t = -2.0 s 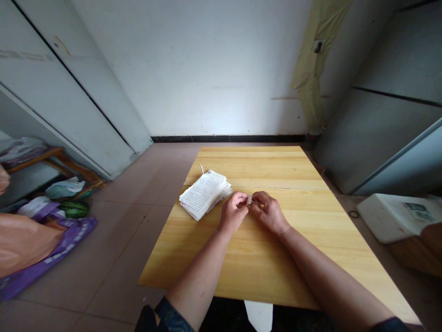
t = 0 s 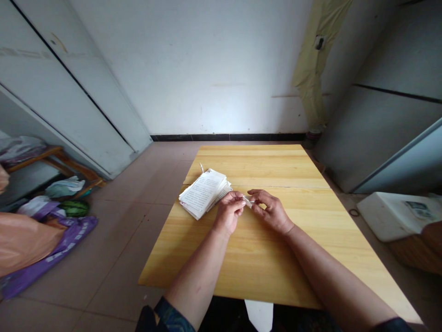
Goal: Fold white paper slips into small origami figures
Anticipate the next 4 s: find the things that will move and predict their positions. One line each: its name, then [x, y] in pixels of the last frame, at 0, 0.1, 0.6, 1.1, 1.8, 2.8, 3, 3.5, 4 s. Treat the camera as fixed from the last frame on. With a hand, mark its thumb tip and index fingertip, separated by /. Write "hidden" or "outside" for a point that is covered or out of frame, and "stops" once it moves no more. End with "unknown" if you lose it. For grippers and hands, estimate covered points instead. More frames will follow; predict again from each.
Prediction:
left hand: [246, 202]/[241, 198] [246, 202]/[241, 198] [246, 200]/[241, 192] [246, 200]/[242, 194] [246, 200]/[239, 193] [250, 200]/[244, 196] [255, 206]/[247, 199] [247, 204]/[246, 207] [245, 204]/[245, 207]

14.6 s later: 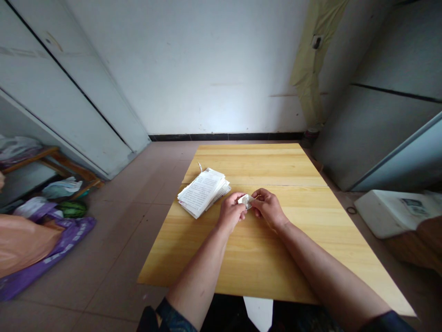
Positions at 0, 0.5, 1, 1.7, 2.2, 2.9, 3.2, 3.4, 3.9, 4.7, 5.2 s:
left hand: [245, 208]/[247, 196] [243, 205]/[244, 193] [244, 209]/[246, 198] [249, 207]/[251, 208] [247, 207]/[249, 210] [245, 205]/[247, 208] [245, 205]/[247, 208] [245, 204]/[247, 207] [240, 205]/[246, 204] [242, 202]/[246, 206] [244, 203]/[250, 205]
right hand: [250, 201]/[254, 199] [250, 210]/[248, 196] [253, 205]/[252, 205] [255, 205]/[255, 206] [256, 206]/[256, 206] [251, 207]/[251, 207] [250, 206]/[250, 208] [250, 206]/[251, 208] [254, 208]/[254, 205] [256, 204]/[254, 206] [255, 200]/[254, 197]

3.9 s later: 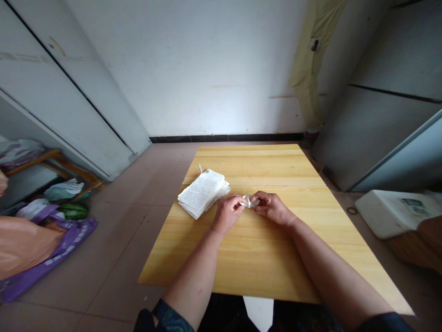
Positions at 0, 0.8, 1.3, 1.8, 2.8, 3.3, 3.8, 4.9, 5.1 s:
small folded white paper figure: [249, 201] [248, 201] [252, 202] [252, 206] [255, 213] [255, 212] [250, 204] stops
left hand: [240, 206]/[246, 204] [241, 202]/[245, 207] [243, 204]/[250, 205] [242, 206]/[250, 209] [246, 209]/[252, 215] [245, 208]/[251, 213] [239, 205]/[246, 206] [245, 208]/[247, 208] [242, 206]/[245, 204]

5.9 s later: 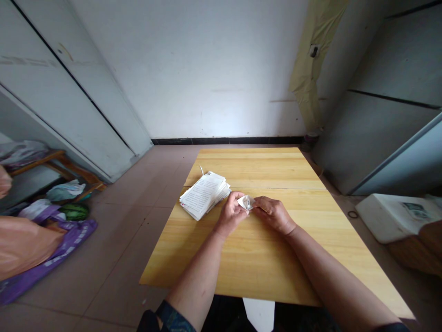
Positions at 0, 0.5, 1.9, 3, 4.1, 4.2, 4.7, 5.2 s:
left hand: [249, 211]/[245, 198] [249, 214]/[249, 199] [243, 208]/[246, 199] [240, 207]/[244, 198] [243, 206]/[245, 198] [243, 205]/[245, 197] stops
right hand: [254, 208]/[251, 210] [252, 205]/[252, 206] [253, 205]/[253, 209] [253, 205]/[252, 210] [258, 203]/[258, 203] stops

